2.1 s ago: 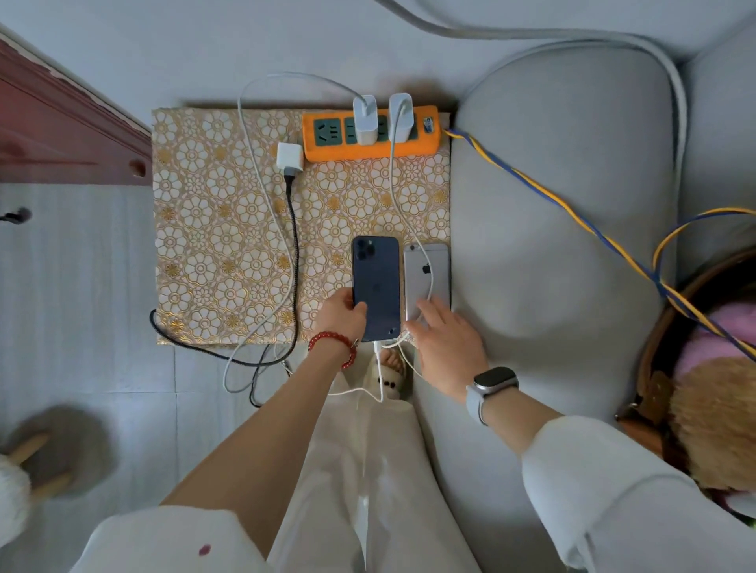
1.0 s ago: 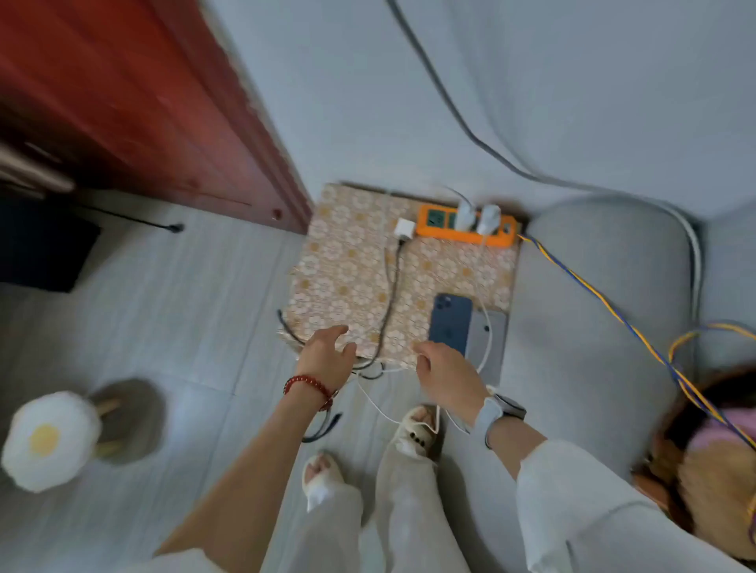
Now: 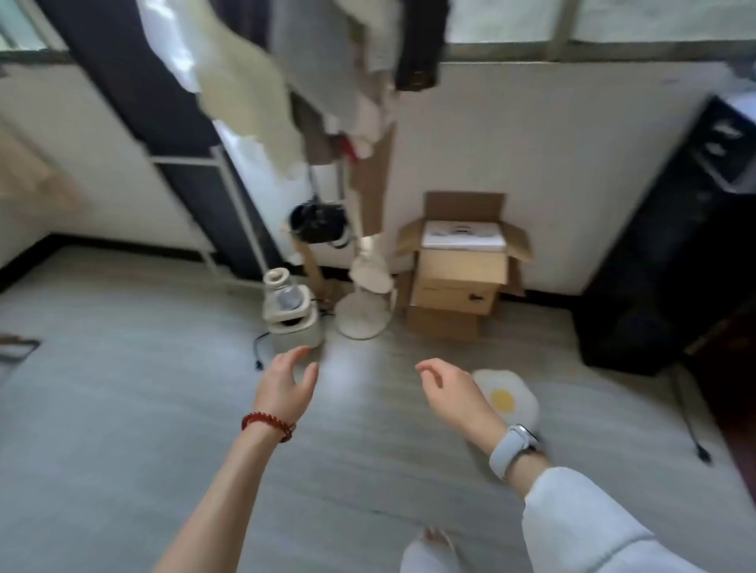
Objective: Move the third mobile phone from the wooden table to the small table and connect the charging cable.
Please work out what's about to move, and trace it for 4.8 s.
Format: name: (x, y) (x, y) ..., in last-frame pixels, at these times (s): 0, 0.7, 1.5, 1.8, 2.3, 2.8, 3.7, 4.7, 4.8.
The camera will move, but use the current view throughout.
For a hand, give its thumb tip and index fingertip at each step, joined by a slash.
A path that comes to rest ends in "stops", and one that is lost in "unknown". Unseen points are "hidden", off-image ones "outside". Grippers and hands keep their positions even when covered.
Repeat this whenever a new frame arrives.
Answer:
black phone with spider case: hidden outside outside outside outside outside outside (16, 313) (44, 313)
left hand: (315, 364)/(307, 349) (44, 302)/(33, 300) outside outside outside outside outside (54, 265)/(73, 262) (89, 263)/(108, 260)
right hand: (426, 371)/(417, 366) (118, 277)/(115, 282) outside outside outside outside outside (41, 319)/(38, 327) (69, 322)/(65, 328)

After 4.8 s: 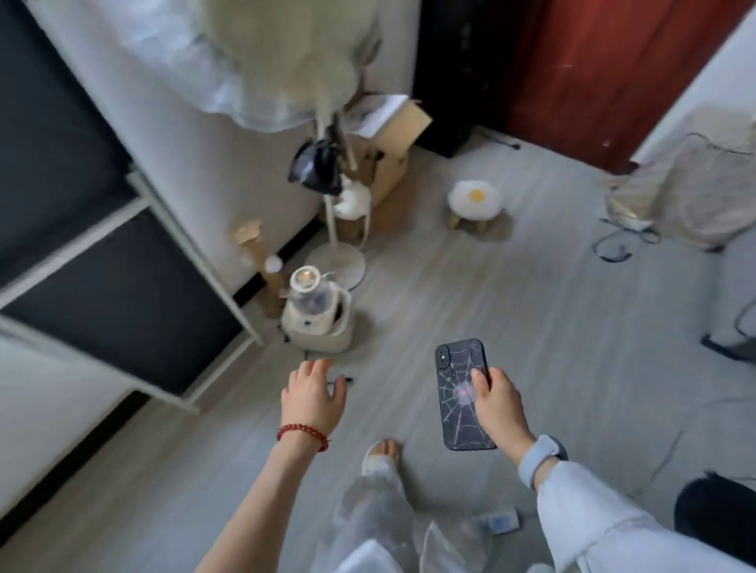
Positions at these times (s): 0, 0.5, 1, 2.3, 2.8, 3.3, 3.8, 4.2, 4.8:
black phone with spider case: (465, 395) (604, 259) (726, 162) outside outside outside stops
small white charger plug: hidden hidden (750, 119) (750, 119) (750, 119) (750, 119) outside outside outside
black charging cable: hidden (661, 152) (661, 152) (661, 152) (661, 152) (661, 152) (724, 147) (727, 136) (733, 124)
white charging cable: hidden hidden hidden (746, 114) (746, 114) (746, 114) (753, 100) outside (749, 84)
left hand: (338, 376)/(329, 359) (543, 213)/(537, 206) (661, 138)/(654, 135) outside (751, 141)/(744, 138) (739, 137)/(732, 137) outside outside (746, 96)/(747, 99)
right hand: (475, 369)/(474, 384) (617, 252)/(613, 261) (736, 157)/(731, 167) outside outside outside outside outside outside

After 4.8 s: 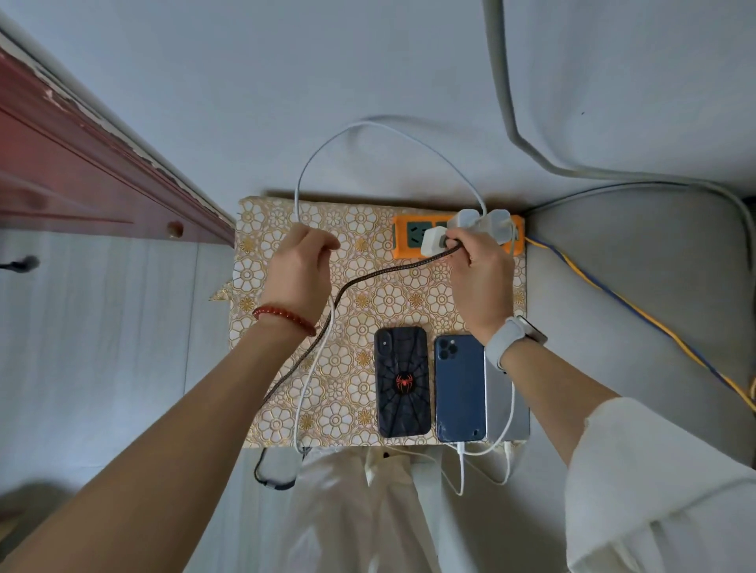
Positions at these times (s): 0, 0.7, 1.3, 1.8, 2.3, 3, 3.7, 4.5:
black charging cable: (338, 295) (333, 295) (343, 297) (338, 335) (300, 348) (306, 368) (270, 387) (132, 429)
white charging cable: (298, 219) (311, 196) (322, 217) (335, 286) stops
left hand: (317, 245)/(329, 242) (302, 238)/(303, 190) (314, 239)/(318, 200) (318, 373)/(321, 346) (281, 364)/(288, 356) (311, 350)/(319, 351) (265, 334)/(278, 330) (154, 466)/(171, 477)
right hand: (460, 240)/(450, 232) (452, 230)/(439, 219) (442, 223)/(433, 217) (434, 249)/(441, 230) (434, 242)/(435, 234) (320, 444)/(314, 382) (237, 454)/(230, 464) (286, 499)/(257, 452)

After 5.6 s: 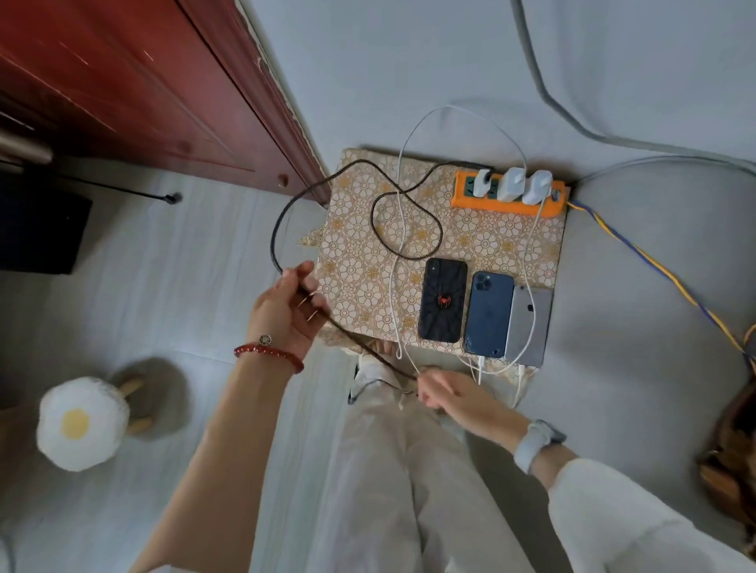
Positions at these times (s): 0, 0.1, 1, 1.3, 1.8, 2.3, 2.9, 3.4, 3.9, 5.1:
black phone with spider case: (443, 300) (443, 300) (443, 300) (443, 300) (443, 300) (443, 300) (443, 300) (443, 300) (443, 300) (450, 285)
black charging cable: (289, 279) (292, 299) (298, 295) (301, 300) (329, 213) (308, 282) (342, 209) (379, 211) stops
white charging cable: (402, 225) (402, 225) (402, 225) (402, 225) (402, 225) (402, 225) (402, 225) (402, 225) (403, 246) (406, 236)
left hand: (294, 269)/(314, 268) (299, 298)/(312, 295) (351, 365)/(342, 306) (326, 342)/(342, 338) (391, 365)/(401, 357) (335, 357)/(345, 354) (336, 368)/(341, 356) (421, 348)/(430, 313) (380, 344)/(389, 320) (434, 303)/(436, 304)
right hand: (416, 377)/(420, 408) (448, 363)/(447, 381) (445, 343)/(441, 360) (428, 357)/(432, 368) (416, 364)/(416, 372) (508, 352)/(502, 345) (499, 306)/(490, 301) (468, 346)/(466, 344) (440, 355)/(443, 356) (447, 334)/(451, 337)

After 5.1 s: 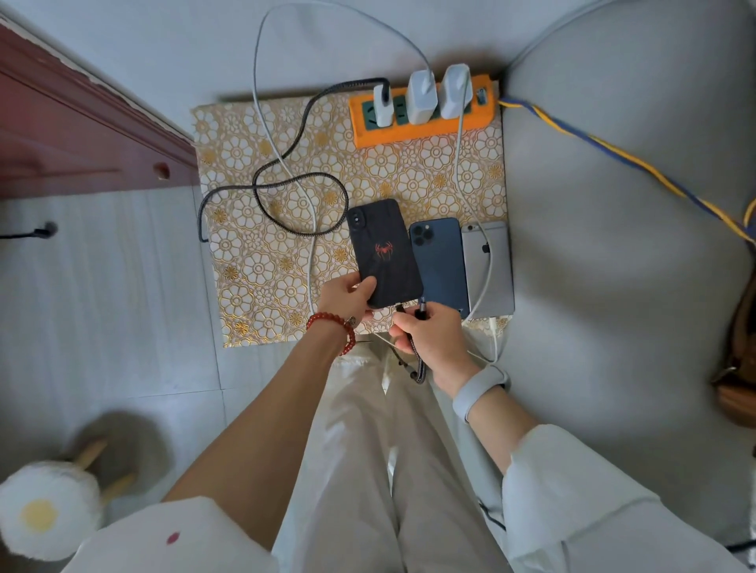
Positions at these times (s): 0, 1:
black phone with spider case: (384, 252) (386, 284)
left hand: (371, 280)/(375, 279) (372, 318)/(366, 300)
right hand: (396, 315)/(399, 319) (430, 346)/(421, 339)

